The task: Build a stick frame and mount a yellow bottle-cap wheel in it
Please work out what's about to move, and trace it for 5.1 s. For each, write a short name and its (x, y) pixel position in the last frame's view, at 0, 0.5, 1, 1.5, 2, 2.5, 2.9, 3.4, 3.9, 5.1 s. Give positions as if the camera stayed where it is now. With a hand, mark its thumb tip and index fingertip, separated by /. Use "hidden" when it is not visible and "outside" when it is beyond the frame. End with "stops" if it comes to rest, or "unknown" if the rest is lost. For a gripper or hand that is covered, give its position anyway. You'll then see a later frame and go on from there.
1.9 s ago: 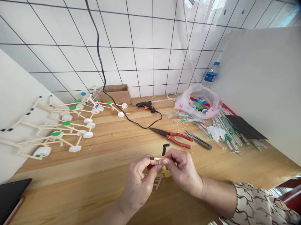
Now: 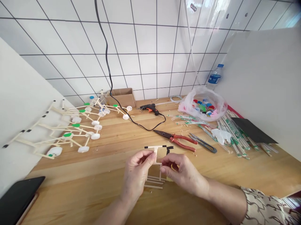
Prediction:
wooden stick fork frame with black-tipped handlebar: (156, 157) (157, 158) (155, 163) (160, 152) (161, 150) (149, 141) (153, 143) (155, 144) (156, 145) (164, 152)
yellow bottle-cap wheel with axle: (172, 170) (172, 170) (172, 170) (172, 170) (172, 170) (172, 170) (170, 175) (167, 171) (167, 165) (167, 164)
left hand: (158, 154)/(157, 157) (155, 151)/(157, 155) (158, 157)/(155, 156) (157, 154)/(160, 156) (160, 160)/(157, 163) (152, 152)/(150, 155) (155, 154)/(153, 157) (157, 157)/(155, 159) (158, 158)/(156, 160) (164, 162)/(165, 165)
right hand: (160, 168)/(161, 171) (161, 162)/(166, 170) (159, 167)/(161, 172) (162, 158)/(165, 163) (166, 153)/(166, 156) (173, 185)/(171, 171) (174, 189)/(169, 176) (170, 178)/(166, 172) (171, 170)/(162, 165) (173, 157)/(173, 163)

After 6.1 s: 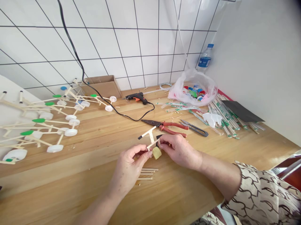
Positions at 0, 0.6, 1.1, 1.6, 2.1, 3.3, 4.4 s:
wooden stick fork frame with black-tipped handlebar: (152, 141) (152, 139) (152, 139) (150, 142) (146, 153) (129, 151) (128, 150)
yellow bottle-cap wheel with axle: (157, 153) (157, 152) (158, 151) (158, 152) (158, 159) (151, 154) (151, 154)
left hand: (152, 152)/(152, 156) (152, 152)/(152, 156) (153, 152)/(154, 158) (155, 157)/(155, 149) (157, 170)/(161, 149) (146, 167)/(147, 143) (145, 169)/(146, 143)
right hand: (162, 145)/(163, 151) (155, 159)/(162, 153) (152, 157)/(155, 150) (157, 158)/(154, 151) (160, 167)/(151, 136) (159, 158)/(154, 149) (158, 161)/(155, 148)

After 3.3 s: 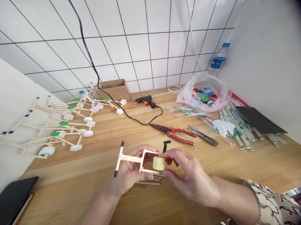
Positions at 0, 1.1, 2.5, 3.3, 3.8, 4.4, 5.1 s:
wooden stick fork frame with black-tipped handlebar: (139, 160) (138, 160) (138, 160) (139, 159) (142, 154) stops
right hand: (167, 169)/(162, 160) (165, 171)/(163, 160) (166, 171)/(159, 158) (164, 176)/(160, 155) (165, 169)/(157, 159) stops

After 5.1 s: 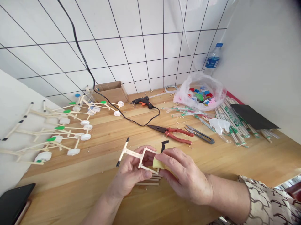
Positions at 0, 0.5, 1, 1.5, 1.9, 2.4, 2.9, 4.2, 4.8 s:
left hand: (152, 174)/(154, 153) (153, 173)/(154, 152) (153, 173)/(153, 152) (152, 171)/(154, 151) (153, 171)/(155, 151) (152, 168)/(155, 150) (153, 169)/(155, 150) (157, 177)/(159, 156) (154, 178)/(158, 155)
right hand: (163, 169)/(155, 158) (163, 168)/(155, 157) (163, 167)/(155, 156) (163, 166)/(156, 156) (162, 166)/(156, 156) (163, 166)/(156, 157) (159, 174)/(158, 153) stops

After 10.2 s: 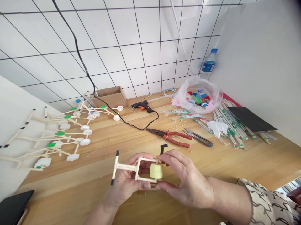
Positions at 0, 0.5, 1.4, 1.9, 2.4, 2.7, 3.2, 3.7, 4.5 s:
left hand: (152, 187)/(151, 160) (152, 183)/(149, 158) (154, 183)/(151, 159) (150, 183)/(149, 159) (151, 183)/(150, 156) (150, 183)/(150, 157) (150, 183)/(149, 159) (156, 183)/(155, 162) (155, 179)/(153, 156)
right hand: (157, 182)/(157, 162) (162, 170)/(159, 166) (160, 173)/(158, 164) (161, 172)/(158, 166) (161, 173)/(158, 165) (162, 173)/(158, 166) (165, 179)/(158, 165) (156, 183)/(156, 161) (155, 180)/(156, 161)

